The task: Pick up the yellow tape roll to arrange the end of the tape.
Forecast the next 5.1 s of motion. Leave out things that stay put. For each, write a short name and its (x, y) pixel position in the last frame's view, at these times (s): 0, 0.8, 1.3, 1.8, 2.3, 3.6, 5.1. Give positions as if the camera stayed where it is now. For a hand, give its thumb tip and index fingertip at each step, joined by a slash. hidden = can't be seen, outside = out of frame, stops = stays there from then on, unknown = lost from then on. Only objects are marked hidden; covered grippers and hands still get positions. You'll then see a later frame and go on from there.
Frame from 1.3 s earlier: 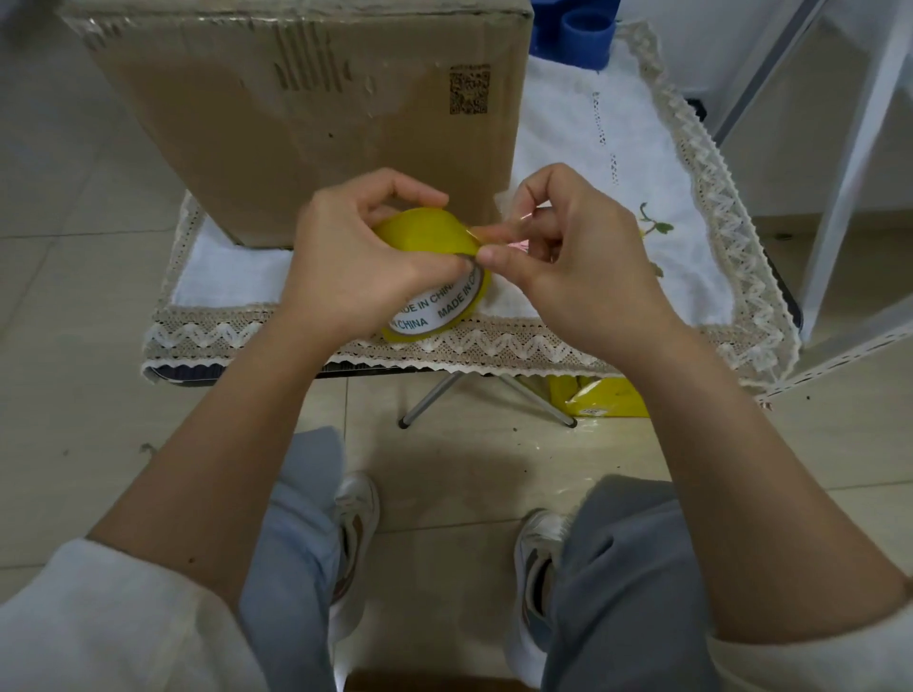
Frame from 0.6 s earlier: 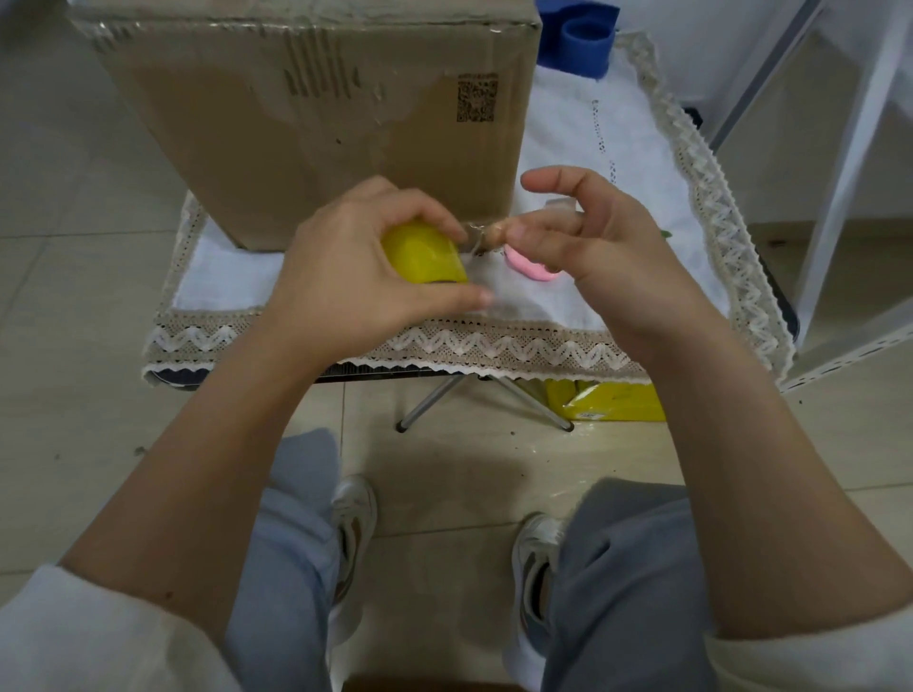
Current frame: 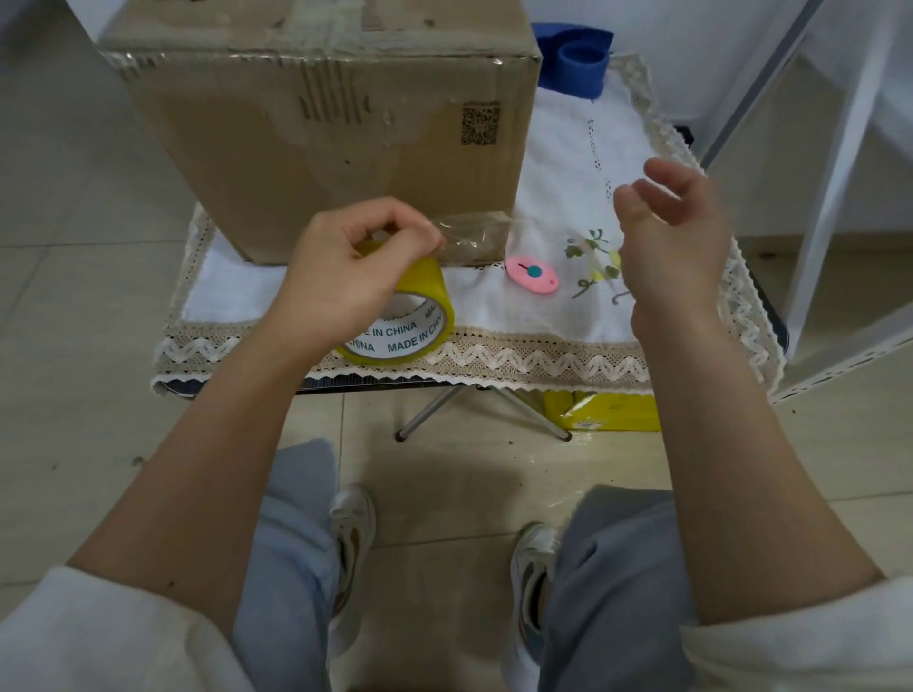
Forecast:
yellow tape roll: (398, 311) (414, 294) (412, 293) (419, 291) (423, 294) (455, 292) (471, 286)
left hand: (431, 229)/(447, 241) (431, 226)/(449, 221) (445, 220)/(438, 221) (459, 235)/(446, 209) (456, 212)/(454, 187) (439, 199)/(440, 190) (477, 276)/(437, 193)
right hand: (627, 185)/(645, 161) (559, 207)/(534, 177) (543, 156)/(511, 163) (519, 178)/(509, 155) (505, 160)/(496, 149) (468, 210)/(464, 146) (478, 201)/(483, 187)

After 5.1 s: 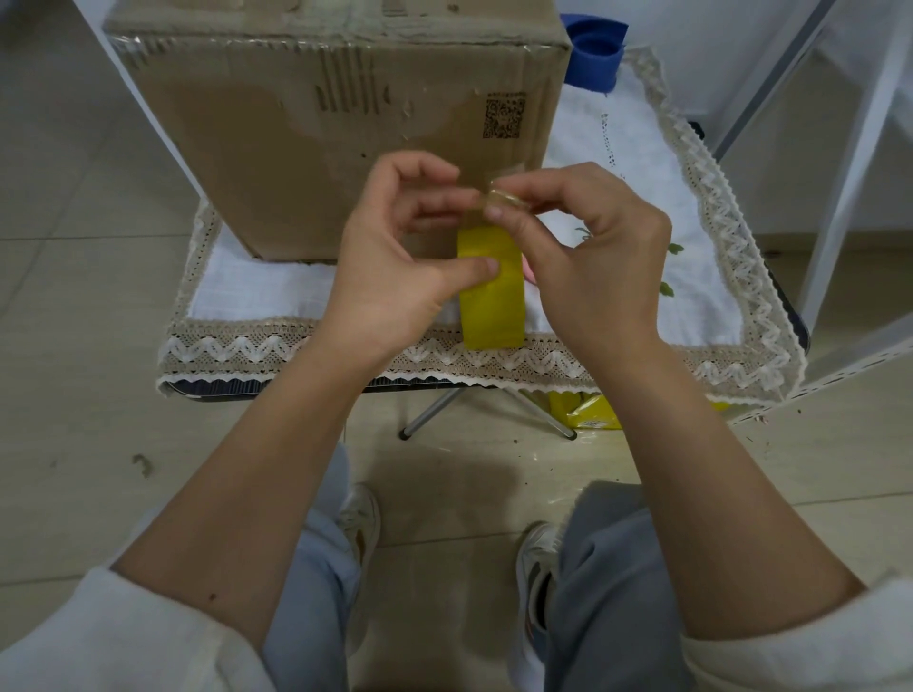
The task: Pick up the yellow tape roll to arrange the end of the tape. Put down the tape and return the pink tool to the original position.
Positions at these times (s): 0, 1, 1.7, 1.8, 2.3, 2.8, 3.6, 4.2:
yellow tape roll: (492, 285) (478, 284) (493, 279) (498, 276) (506, 270) (520, 257) (611, 91) (588, 119)
left hand: (499, 274)/(459, 187) (511, 256)/(500, 221) (523, 302)/(489, 207) (525, 307)/(494, 208) (522, 313)/(501, 208) (523, 316)/(513, 210) (556, 243)/(575, 211) (544, 288)/(544, 249)
right hand: (502, 196)/(506, 182) (517, 191)/(503, 187) (539, 178)/(541, 174) (544, 179)/(546, 177) (535, 197)/(536, 201) (542, 203)/(532, 247) (603, 100)/(621, 93) (588, 145)/(592, 122)

